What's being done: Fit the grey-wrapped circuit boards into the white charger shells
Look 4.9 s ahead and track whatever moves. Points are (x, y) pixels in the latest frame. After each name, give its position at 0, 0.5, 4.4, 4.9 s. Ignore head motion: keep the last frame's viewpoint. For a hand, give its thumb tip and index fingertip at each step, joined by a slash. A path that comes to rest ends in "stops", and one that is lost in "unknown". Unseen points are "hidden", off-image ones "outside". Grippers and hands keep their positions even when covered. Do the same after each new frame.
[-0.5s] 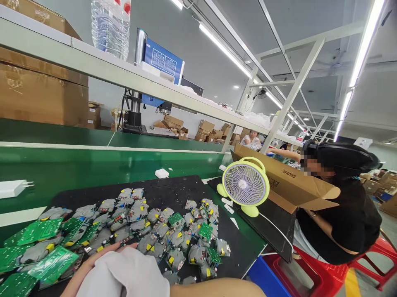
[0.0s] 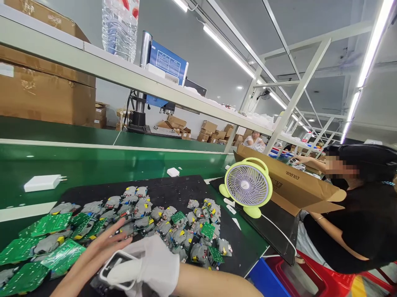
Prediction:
white charger shell with circuit board: (121, 271) (118, 272) (164, 196) (164, 196)
right hand: (99, 283)/(103, 274) (118, 253)/(110, 259) unknown

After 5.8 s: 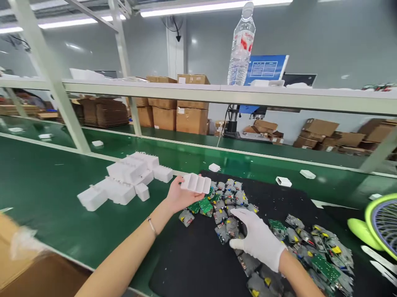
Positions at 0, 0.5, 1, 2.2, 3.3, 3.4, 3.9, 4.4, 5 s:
white charger shell: (204, 186) (217, 202) (217, 205) (221, 216) (252, 215) (252, 214) (249, 217) (245, 222) (251, 226)
white charger shell: (196, 183) (209, 203) (208, 205) (213, 216) (220, 220) stops
white charger shell: (187, 181) (200, 202) (197, 204) (206, 218) (209, 214) stops
grey-wrapped circuit board: hidden (235, 225) (245, 221) (230, 219) hidden hidden (256, 211) (255, 213) (254, 215)
left hand: (187, 179)/(200, 174) (198, 188)/(211, 187) (195, 190)/(217, 189) (206, 203)/(220, 198) (210, 198)/(226, 206) stops
right hand: (234, 240)/(230, 211) (233, 233)/(233, 211) (239, 223)/(237, 209) (232, 226)/(228, 215) (259, 201)/(247, 205) (256, 201)/(247, 203) (257, 200)/(242, 208) (245, 205)/(236, 211) (258, 200)/(235, 219)

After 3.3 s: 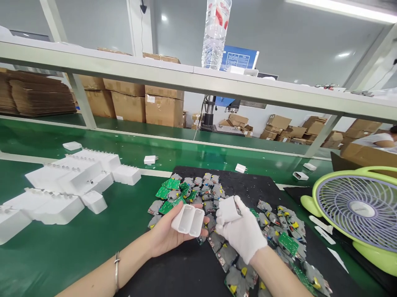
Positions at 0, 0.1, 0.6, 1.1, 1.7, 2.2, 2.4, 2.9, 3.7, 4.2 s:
white charger shell: hidden hidden hidden (251, 221) (273, 226) (271, 231) (267, 226) (255, 225) (284, 216) (306, 216)
grey-wrapped circuit board: hidden hidden (232, 207) (232, 209) (231, 212) (229, 216) (229, 212) (225, 213) (232, 203) (235, 197)
right hand: (235, 195)/(224, 202) (232, 196)/(223, 200) (233, 194)/(218, 205) (222, 202)/(213, 210) (234, 195)/(211, 221) (233, 196)/(211, 228) (228, 201)/(211, 222) (223, 204)/(209, 217) (232, 196)/(223, 193) (239, 188)/(224, 198)

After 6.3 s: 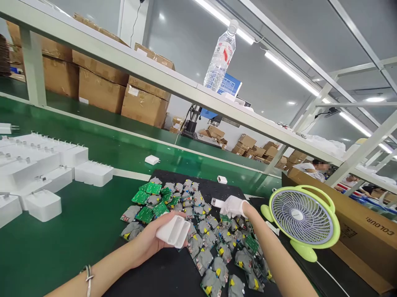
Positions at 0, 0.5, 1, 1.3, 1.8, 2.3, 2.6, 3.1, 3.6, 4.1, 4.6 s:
white charger shell: hidden (202, 183) (207, 170) stops
white charger shell: (181, 233) (180, 233) (180, 228) (181, 229) (183, 232) (179, 225) stops
white charger shell: (169, 229) (169, 229) (168, 224) (169, 226) (169, 230) (165, 224) (164, 223) (166, 229) (170, 234) stops
grey-wrapped circuit board: hidden hidden hidden hidden (211, 203) (211, 203) (212, 203) (194, 223) (193, 229) (193, 228) (196, 224)
left hand: (175, 212)/(186, 216) (175, 211)/(186, 214) (172, 207)/(184, 210) (173, 208)/(183, 210) (174, 209)/(185, 210) (169, 203)/(183, 209) (168, 203)/(183, 207) (167, 212)/(179, 204) (172, 223)/(183, 202) (172, 224)/(184, 202) (174, 217)/(184, 210)

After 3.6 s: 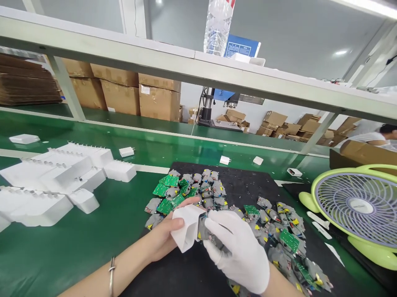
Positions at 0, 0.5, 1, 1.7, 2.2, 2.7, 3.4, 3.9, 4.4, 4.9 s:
white charger shell: (197, 219) (196, 218) (196, 219) (197, 220) (197, 221) (195, 223) (195, 222) (195, 223) (198, 224) (202, 230)
left hand: (183, 220)/(197, 195) (183, 222)/(198, 195) (187, 212)/(200, 202) (187, 214)/(201, 204) (187, 213)/(200, 203) (185, 214)/(201, 206) (181, 219)/(198, 202) (181, 223)/(198, 202) (179, 229)/(198, 203) (183, 222)/(203, 202)
right hand: (212, 236)/(206, 223) (214, 235)/(208, 224) (215, 232)/(209, 217) (216, 232)/(210, 220) (218, 232)/(213, 223) (213, 238)/(211, 229) (212, 242)/(207, 238) (213, 243)/(208, 241) (210, 246)/(206, 247) (209, 228)/(199, 205)

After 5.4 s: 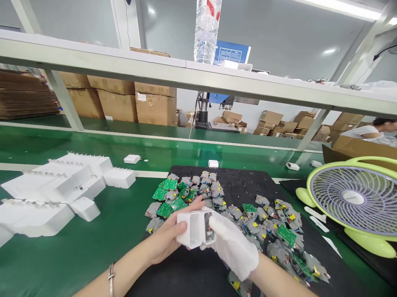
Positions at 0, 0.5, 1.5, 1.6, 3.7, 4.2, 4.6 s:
white charger shell: (208, 228) (211, 219) (207, 221) (208, 219) (239, 167) stops
white charger shell: (190, 229) (178, 219) (183, 259) (183, 259) (181, 246) (186, 243) (187, 216)
grey-wrapped circuit board: (209, 228) (207, 221) (206, 222) (209, 219) hidden hidden hidden
grey-wrapped circuit board: hidden hidden hidden hidden (249, 196) (246, 192) (217, 201)
left hand: (187, 221)/(202, 206) (185, 206)/(184, 206) (203, 233)/(203, 219) (203, 231)/(201, 224) (180, 274)/(195, 245) (186, 270)/(199, 232) (196, 230)/(196, 202)
right hand: (209, 215)/(193, 215) (211, 218)/(201, 211) (205, 223)/(205, 211) (209, 215)/(204, 214) (255, 188)/(254, 186) (245, 192)/(245, 190) (213, 210)/(212, 187)

